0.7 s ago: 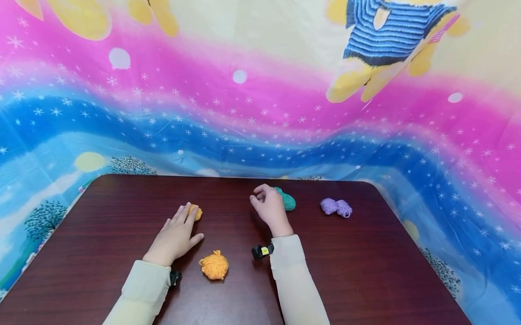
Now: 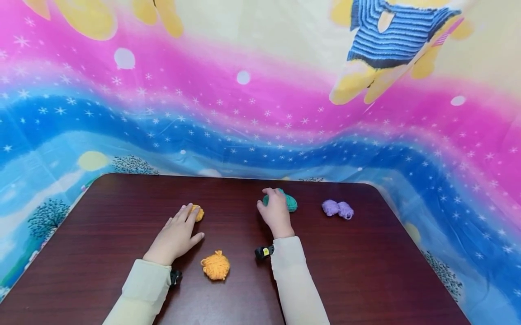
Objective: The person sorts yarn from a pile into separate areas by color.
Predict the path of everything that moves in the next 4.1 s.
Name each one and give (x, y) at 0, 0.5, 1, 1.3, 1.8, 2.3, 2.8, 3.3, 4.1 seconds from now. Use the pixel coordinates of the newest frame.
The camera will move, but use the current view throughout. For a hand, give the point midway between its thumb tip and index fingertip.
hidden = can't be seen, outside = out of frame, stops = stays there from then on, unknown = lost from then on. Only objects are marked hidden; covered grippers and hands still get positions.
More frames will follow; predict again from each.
small yellow-orange yarn ball: (197, 213) (197, 213) (197, 213) (197, 213) (196, 220) (190, 228) (190, 233) (183, 249) (188, 266)

